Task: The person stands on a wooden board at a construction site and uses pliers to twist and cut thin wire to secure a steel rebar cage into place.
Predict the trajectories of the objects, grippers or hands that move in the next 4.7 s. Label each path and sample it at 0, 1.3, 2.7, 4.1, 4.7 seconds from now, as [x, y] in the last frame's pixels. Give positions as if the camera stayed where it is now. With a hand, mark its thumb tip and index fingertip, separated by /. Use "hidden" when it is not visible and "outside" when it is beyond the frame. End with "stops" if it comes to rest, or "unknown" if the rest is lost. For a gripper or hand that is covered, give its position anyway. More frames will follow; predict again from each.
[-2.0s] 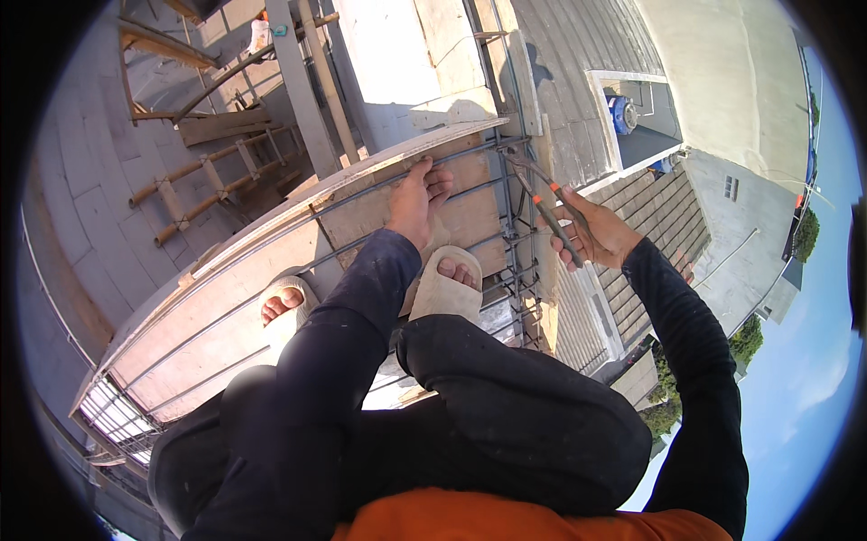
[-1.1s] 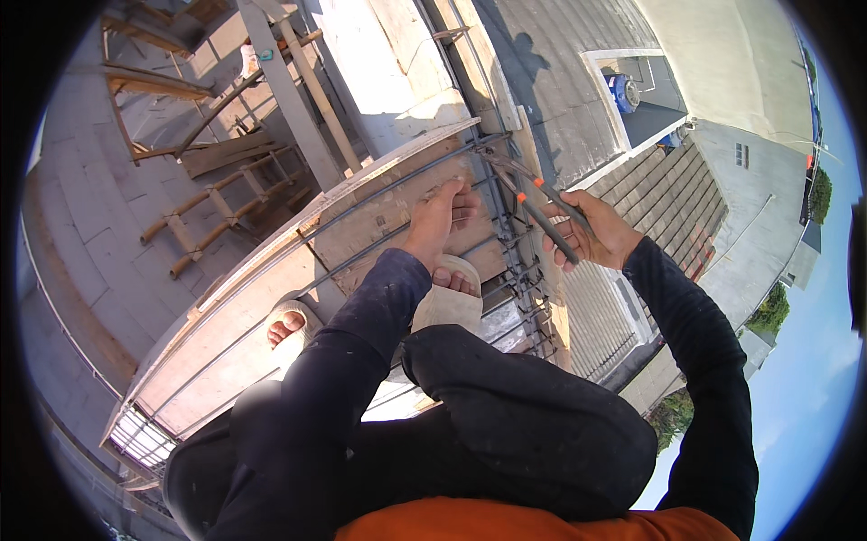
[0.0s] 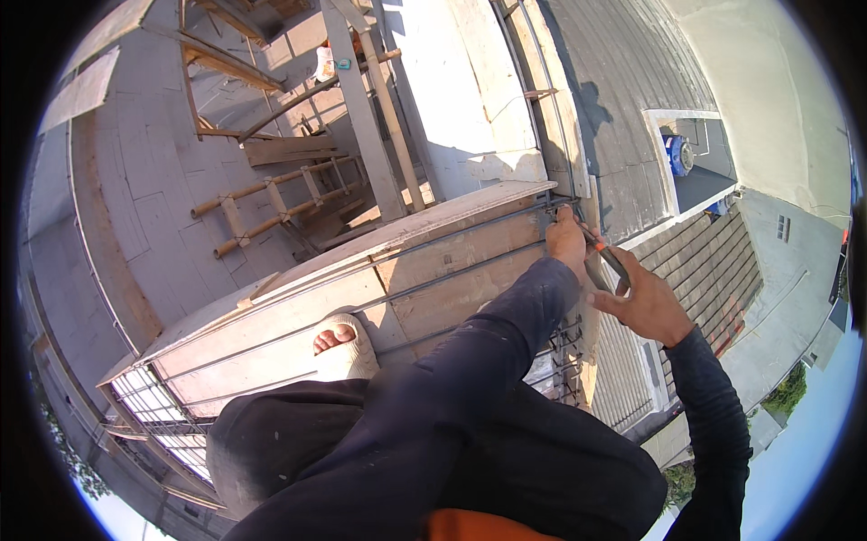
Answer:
dark pliers with orange bands: [597, 243] [528, 349] [482, 377] hidden hidden
thin tie wire: hidden hidden hidden [419, 458] [259, 465]
left hand: [561, 205]/[577, 219] [281, 131]/[289, 77] [309, 108]/[319, 90] [445, 436]/[433, 428] [265, 477]/[264, 471]
right hand: [607, 294]/[619, 254] [525, 381]/[536, 367] [440, 474]/[441, 474] [421, 202]/[433, 166] [409, 254]/[409, 223]

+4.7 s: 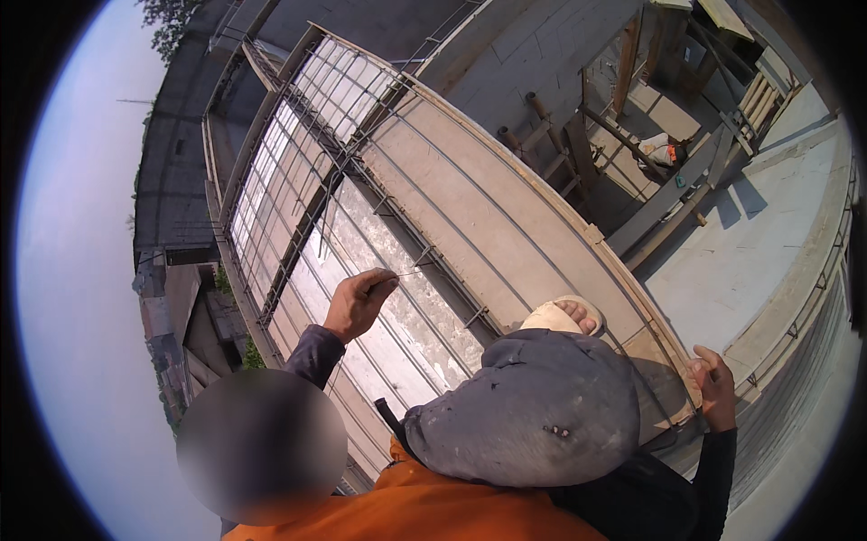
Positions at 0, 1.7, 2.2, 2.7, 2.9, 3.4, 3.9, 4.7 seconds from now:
thin tie wire: [404, 275] [662, 437] [656, 428] [651, 434] [666, 438] [668, 447] [671, 442] [667, 439]
left hand: [392, 286]/[394, 281] [687, 432]/[680, 430] [679, 423]/[673, 421] [682, 429]/[681, 428] [694, 433]/[692, 433] [689, 429]/[689, 424] [686, 429]/[681, 420] [697, 415]/[687, 417]
right hand: [696, 363]/[696, 350] [651, 447]/[646, 438] [654, 441]/[648, 429] [633, 444]/[631, 438] [649, 449]/[645, 445] [653, 469]/[647, 465] [656, 463]/[654, 456] [657, 452]/[659, 449]

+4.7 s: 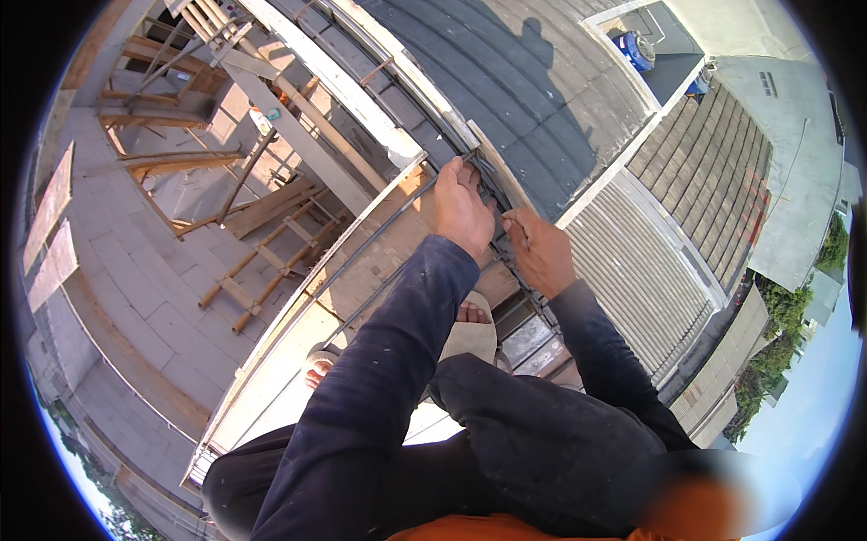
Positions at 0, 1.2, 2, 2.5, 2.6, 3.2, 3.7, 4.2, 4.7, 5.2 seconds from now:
thin tie wire: [493, 206] [489, 206] [492, 185] [489, 174] [489, 175] [479, 181] [475, 181] [474, 192] [464, 180] [455, 169]
left hand: [454, 159]/[472, 157] [479, 157]/[486, 157] [476, 164]/[487, 163] [484, 181]/[483, 172] [483, 181]/[485, 172] [472, 172]/[471, 178] [468, 172]/[463, 175] [471, 177]/[477, 175] [464, 191]/[464, 164] [454, 171]/[454, 161]
right hand: [509, 226]/[509, 219] [498, 209]/[502, 240] [502, 206]/[503, 183] [510, 175]/[501, 173] [511, 176]/[500, 174] [492, 188]/[483, 178] [491, 197]/[483, 183] [476, 203]/[463, 190] [475, 164]/[464, 181] [465, 177]/[456, 181]

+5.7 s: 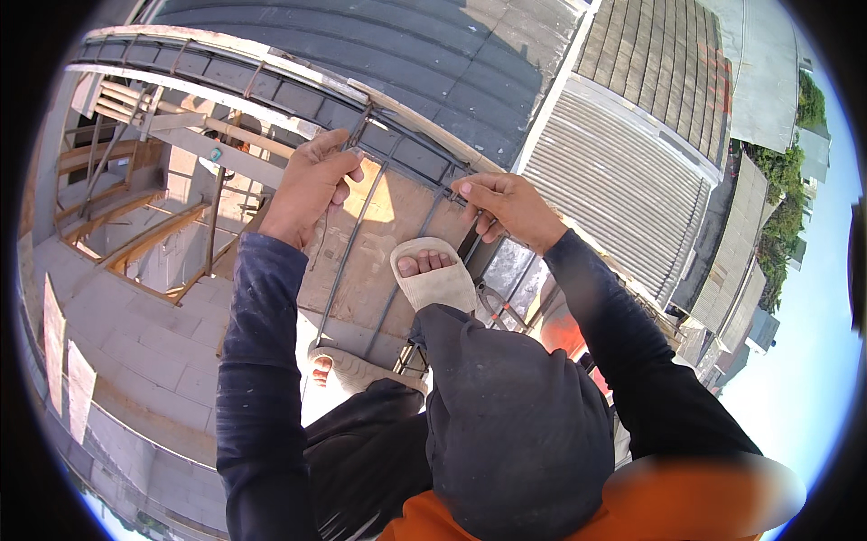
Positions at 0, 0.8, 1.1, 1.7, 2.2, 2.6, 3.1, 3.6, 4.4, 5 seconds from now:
dark pliers with orange bands: [501, 310] [516, 286] [412, 192] [371, 181] [381, 171] [377, 171] [369, 170] [368, 170] [349, 200] [364, 156]
thin tie wire: [355, 151] [312, 185] [353, 162] [351, 157] [361, 157] [357, 167] [353, 171] [382, 161] [396, 183] [407, 199]
left hand: [361, 153]/[354, 139] [332, 152]/[351, 149] [343, 176]/[350, 160] [334, 178]/[343, 163] [350, 177]/[357, 165] [346, 186]/[354, 174] [338, 190]/[352, 174] [373, 141]/[378, 174] [370, 175]/[361, 176] [335, 135]/[391, 157]
right hand: [464, 192]/[458, 199] [500, 270]/[496, 265] [412, 215]/[399, 222] [367, 216]/[352, 188] [367, 213]/[343, 183] [363, 206]/[344, 175] [354, 198]/[339, 189] [347, 185]/[339, 208] [329, 215]/[324, 221] [346, 199]/[319, 207]

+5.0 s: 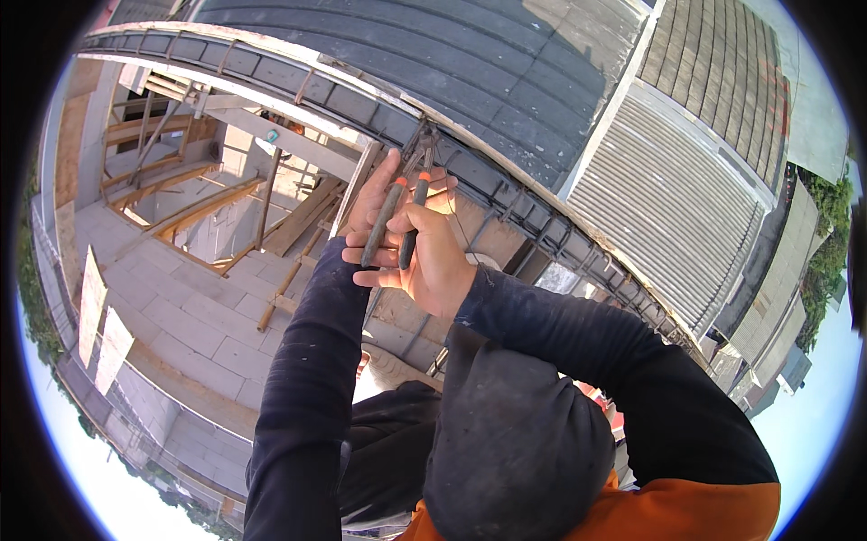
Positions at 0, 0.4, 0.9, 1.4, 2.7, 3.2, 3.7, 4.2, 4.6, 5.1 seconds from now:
dark pliers with orange bands: [413, 183] [413, 184] [415, 220] [410, 197] [519, 272] [529, 299] [527, 308] stops
thin tie wire: [457, 219] [444, 222] hidden hidden [448, 237] [450, 233] [498, 218] [478, 198] [486, 188] [469, 181]
left hand: [386, 149]/[443, 172] [415, 146]/[442, 164] [442, 181]/[408, 174] [436, 148]/[458, 167] [453, 238]/[449, 259] [457, 260]/[445, 254] [487, 245]/[478, 225] [466, 179]/[460, 171] [463, 145]/[457, 149] [453, 138]/[456, 149]
right hand: [394, 219]/[367, 223] [394, 206]/[358, 248] [427, 185]/[370, 227] [418, 197]/[380, 249] [528, 305]/[540, 285] [535, 321]/[551, 299] [504, 207]/[498, 210] [495, 208]/[492, 217] [512, 215]/[506, 226] [485, 193]/[479, 197]

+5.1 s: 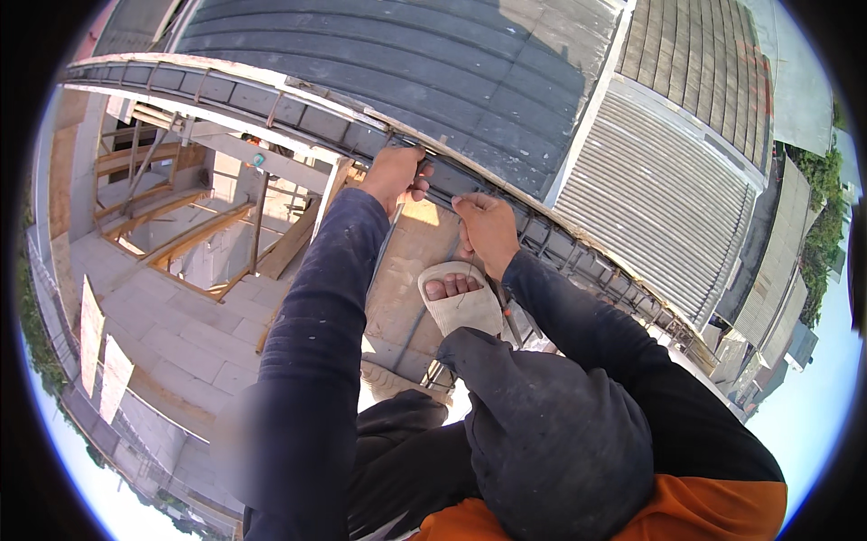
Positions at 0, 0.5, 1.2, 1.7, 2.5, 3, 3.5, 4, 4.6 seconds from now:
thin tie wire: [442, 189] [435, 184] [430, 183] [433, 169] [430, 167] [429, 165] [429, 170] [428, 170] [424, 196]
left hand: [422, 148]/[427, 158] [421, 155]/[429, 161] [418, 150]/[427, 155] [424, 145]/[427, 154] [427, 148]/[429, 158] [426, 147]/[429, 158] [424, 150]/[432, 159] [421, 150]/[429, 157] [417, 209]/[410, 208]
right hand: [458, 199]/[454, 205] [445, 186]/[441, 182] [443, 186]/[436, 186] [445, 175]/[437, 181] [433, 176]/[426, 172] [441, 160]/[431, 175] [437, 166]/[425, 180] [438, 161]/[428, 180] [435, 166]/[435, 185]

